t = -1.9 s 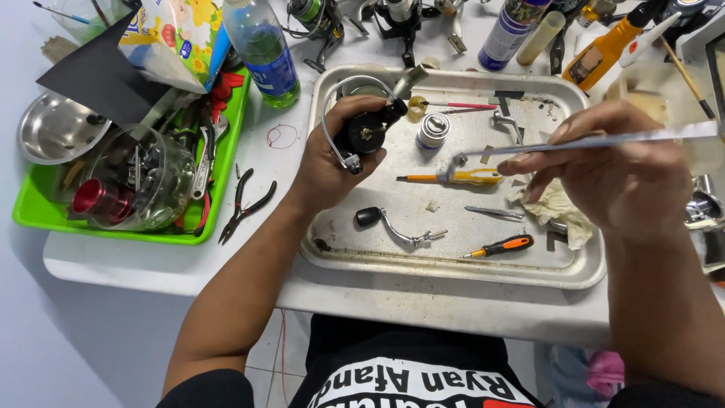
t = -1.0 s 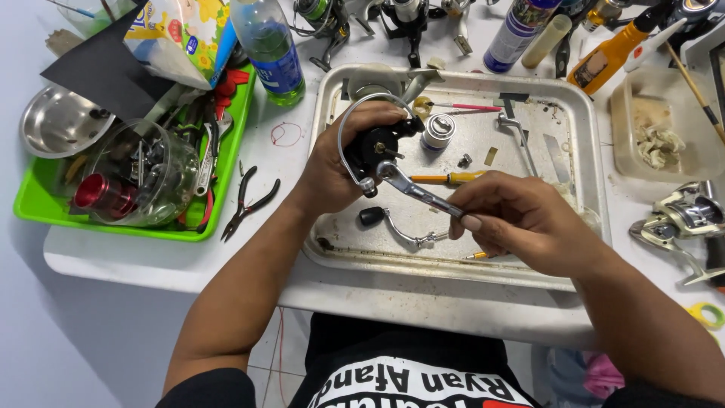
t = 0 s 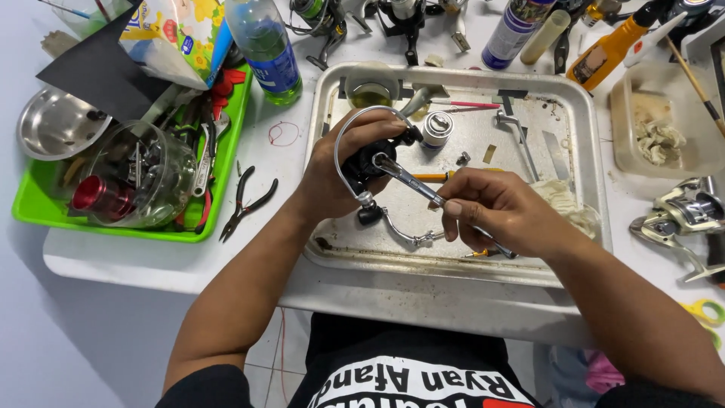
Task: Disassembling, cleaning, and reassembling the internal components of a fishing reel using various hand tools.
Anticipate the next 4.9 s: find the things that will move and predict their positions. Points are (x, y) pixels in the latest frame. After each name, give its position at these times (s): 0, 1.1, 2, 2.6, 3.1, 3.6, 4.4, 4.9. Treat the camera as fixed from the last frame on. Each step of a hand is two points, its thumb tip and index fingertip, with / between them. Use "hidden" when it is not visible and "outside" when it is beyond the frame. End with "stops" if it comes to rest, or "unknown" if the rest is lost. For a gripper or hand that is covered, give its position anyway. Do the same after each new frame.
silver fishing reel body: (374, 138) (369, 150) (384, 174) (389, 191) (392, 195) (386, 190) (384, 187) (385, 194)
black reel rotor with wire bail: (373, 160) (367, 135) (387, 157) (413, 188) (415, 190) (410, 185) (408, 183) (410, 189)
long chrome ring wrench: (445, 205) (606, 155) (604, 182) stops
small brass hex nut: (379, 161) (368, 132) hidden hidden hidden hidden hidden hidden
left hand: (402, 165)/(402, 124) (389, 152)/(364, 113) (406, 179)/(396, 136) (423, 215)/(418, 171) (426, 219)/(422, 177) (424, 212)/(418, 170) (423, 210)/(416, 171) (426, 216)/(421, 177)
right hand: (448, 207)/(437, 211) (597, 139)/(607, 148) (620, 127)/(625, 144) (438, 196)/(438, 181) (432, 207)/(434, 196) (421, 214)/(428, 184) (422, 214)/(432, 174) (425, 221)/(437, 185)

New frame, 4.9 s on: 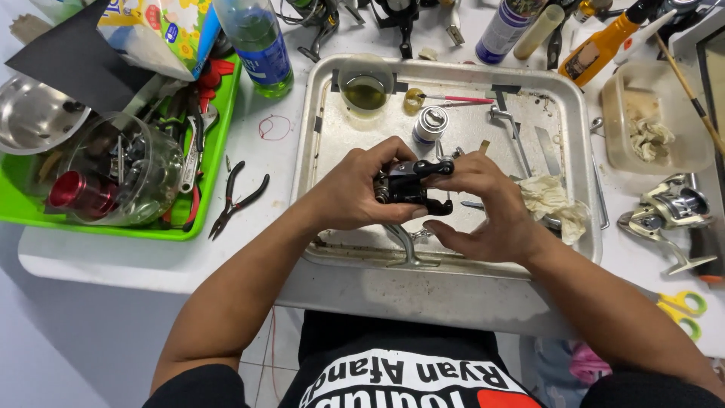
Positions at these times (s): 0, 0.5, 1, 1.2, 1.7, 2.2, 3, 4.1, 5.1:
silver fishing reel body: (384, 189) (384, 189) (384, 189) (383, 189) (384, 188) (387, 195) (385, 185) (397, 174) (427, 214)
black reel rotor with wire bail: (409, 185) (409, 184) (409, 185) (408, 185) (409, 184) (413, 191) (411, 177) (497, 112) (479, 127)
left hand: (425, 212)/(420, 173) (425, 212)/(419, 172) (425, 213)/(418, 172) (425, 213)/(418, 172) (425, 212)/(418, 172) (426, 218)/(421, 175) (421, 193)/(411, 177) (410, 196)/(419, 152) (435, 229)/(445, 204)
right hand: (423, 217)/(436, 181) (440, 226)/(442, 183) (470, 211)/(469, 182) (468, 208)/(468, 172) (440, 197)/(443, 174) (435, 196)/(445, 184) (483, 180)/(484, 112) (490, 134)/(522, 55) (460, 150)/(480, 86)

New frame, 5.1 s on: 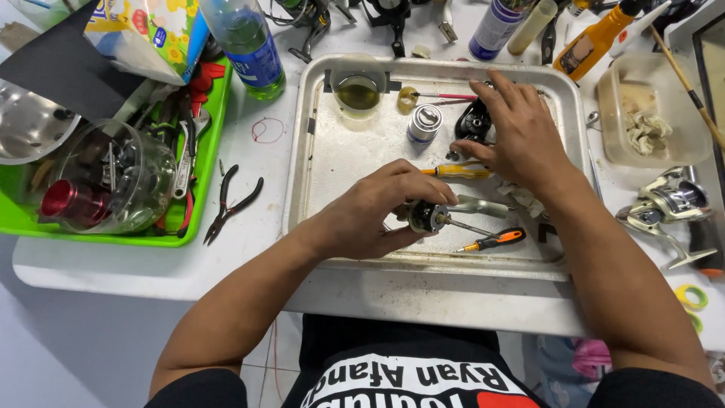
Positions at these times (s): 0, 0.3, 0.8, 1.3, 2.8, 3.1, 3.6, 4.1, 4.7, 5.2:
silver fishing reel body: (423, 214) (415, 196) (415, 193) (412, 193) (409, 185) (409, 184) (410, 191) (410, 191) (411, 186) (422, 186)
left hand: (430, 229)/(440, 203) (425, 215)/(435, 173) (420, 208)/(429, 174) (422, 211)/(426, 167) (425, 204)/(423, 159) (425, 205)/(423, 159) (429, 211)/(426, 163) (429, 211)/(427, 162) (427, 208)/(429, 158) (430, 208)/(434, 162)
right hand: (456, 147)/(475, 81) (513, 142)/(501, 129) (444, 190)/(452, 186) (447, 193)/(449, 191) (448, 195)/(448, 184) (452, 193)/(450, 183) (456, 182)/(453, 194) (455, 191)/(452, 190) (457, 187)/(452, 193) (448, 192)/(446, 189)

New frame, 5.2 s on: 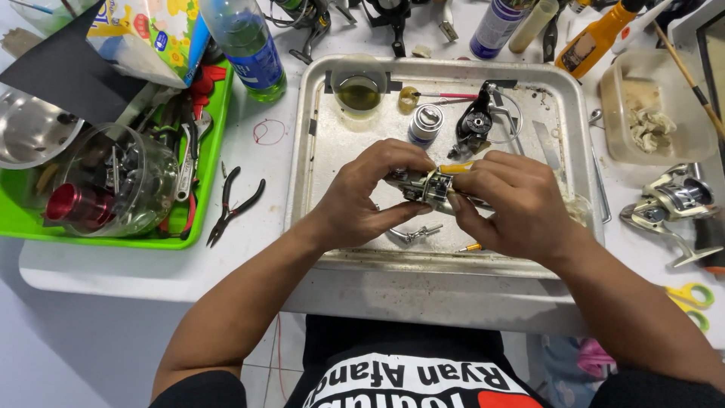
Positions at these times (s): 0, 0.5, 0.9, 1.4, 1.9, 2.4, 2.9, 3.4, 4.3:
silver fishing reel body: (421, 187) (422, 190) (417, 182) (406, 176) (408, 183) (417, 197) (391, 170) (380, 165) (335, 116)
left hand: (430, 209)/(433, 163) (431, 205)/(439, 170) (428, 200)/(425, 161) (419, 198)/(408, 151) (425, 213)/(412, 165) (392, 185)/(416, 166) (363, 169)/(386, 135) (352, 166)/(393, 128) (341, 130)/(338, 77)
right hand: (448, 193)/(446, 190) (449, 193)/(452, 190) (469, 212)/(477, 154) (446, 201)/(446, 166) (466, 183)/(461, 172) (469, 154)/(460, 178) (527, 106)/(480, 146) (457, 188)/(451, 165) (459, 184)/(449, 172)

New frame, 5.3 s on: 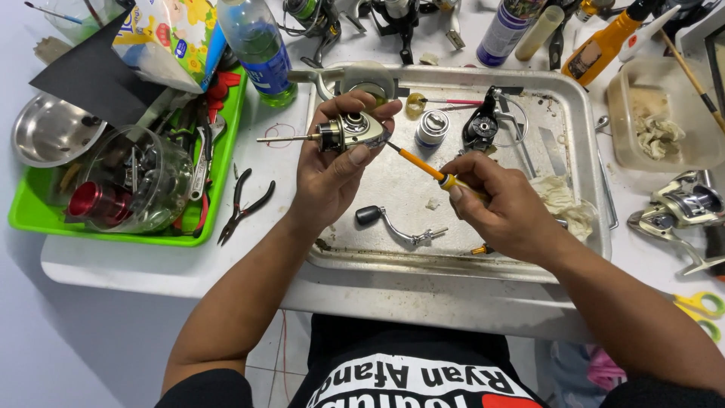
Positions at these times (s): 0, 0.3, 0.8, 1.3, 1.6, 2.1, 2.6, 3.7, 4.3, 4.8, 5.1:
silver fishing reel body: (355, 131) (351, 136) (354, 136) (352, 136) (351, 134) (352, 131) (338, 126) (339, 129) (346, 133) (336, 126) (317, 117)
yellow-handled screwdriver: (446, 180) (447, 189) (443, 183) (450, 174) (451, 181) (461, 165) (447, 152) (452, 151) (462, 148) (464, 139) (436, 152)
left hand: (365, 151)/(360, 110) (365, 154)/(358, 123) (371, 153)/(361, 119) (371, 151)/(361, 116) (370, 150)/(360, 117) (366, 140)/(362, 110) (346, 125)/(342, 106) (351, 128)/(347, 112) (357, 130)/(351, 108) (350, 125)/(344, 106) (333, 115)/(318, 95)
right hand: (453, 191)/(446, 180) (455, 192)/(438, 191) (446, 194)/(440, 179) (450, 194)/(457, 147) (478, 162)/(444, 170) (475, 181)/(495, 138) (476, 172)/(495, 134) (483, 176)/(510, 128) (486, 168)/(515, 105) (503, 161)/(509, 133) (455, 164)/(453, 140)

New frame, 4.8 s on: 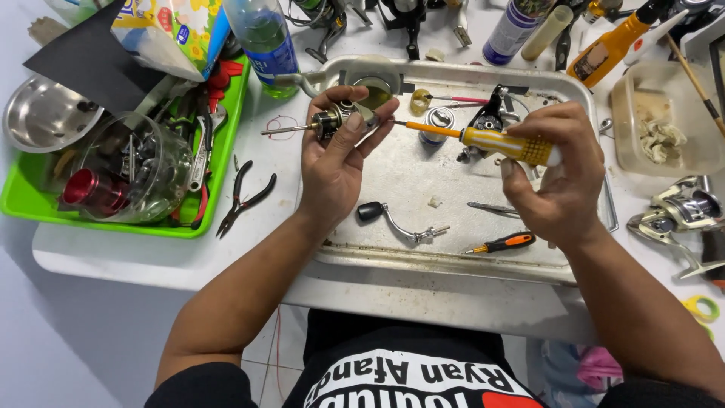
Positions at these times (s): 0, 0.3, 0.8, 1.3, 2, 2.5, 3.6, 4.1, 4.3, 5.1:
silver fishing reel body: (343, 119) (324, 110) (357, 138) (359, 152) (321, 127) (292, 121) (296, 120) (290, 121) (288, 120) (337, 145)
yellow-handled screwdriver: (473, 137) (442, 150) (436, 179) (457, 159) (450, 192) (406, 224) (559, 107) (391, 172) (388, 175) (423, 200)
chrome reel crank with black knob: (395, 227) (395, 227) (395, 227) (395, 227) (395, 227) (390, 219) hidden (542, 127) stops
left hand: (357, 119)/(352, 99) (341, 109)/(326, 87) (337, 110)/(362, 104) (385, 168)/(390, 149) (328, 93)/(336, 83) (294, 86)/(302, 71) (297, 89)/(304, 75) (291, 88)/(296, 71) (289, 87)/(294, 72) (305, 110)/(360, 91)
right hand: (512, 160)/(519, 132) (460, 162)/(459, 138) (460, 206)/(453, 176) (485, 177)/(474, 151) (432, 204)/(429, 179) (413, 238)/(422, 231) (535, 103)/(554, 100) (405, 178)/(392, 166) (403, 184)/(394, 174) (433, 220)/(422, 209)

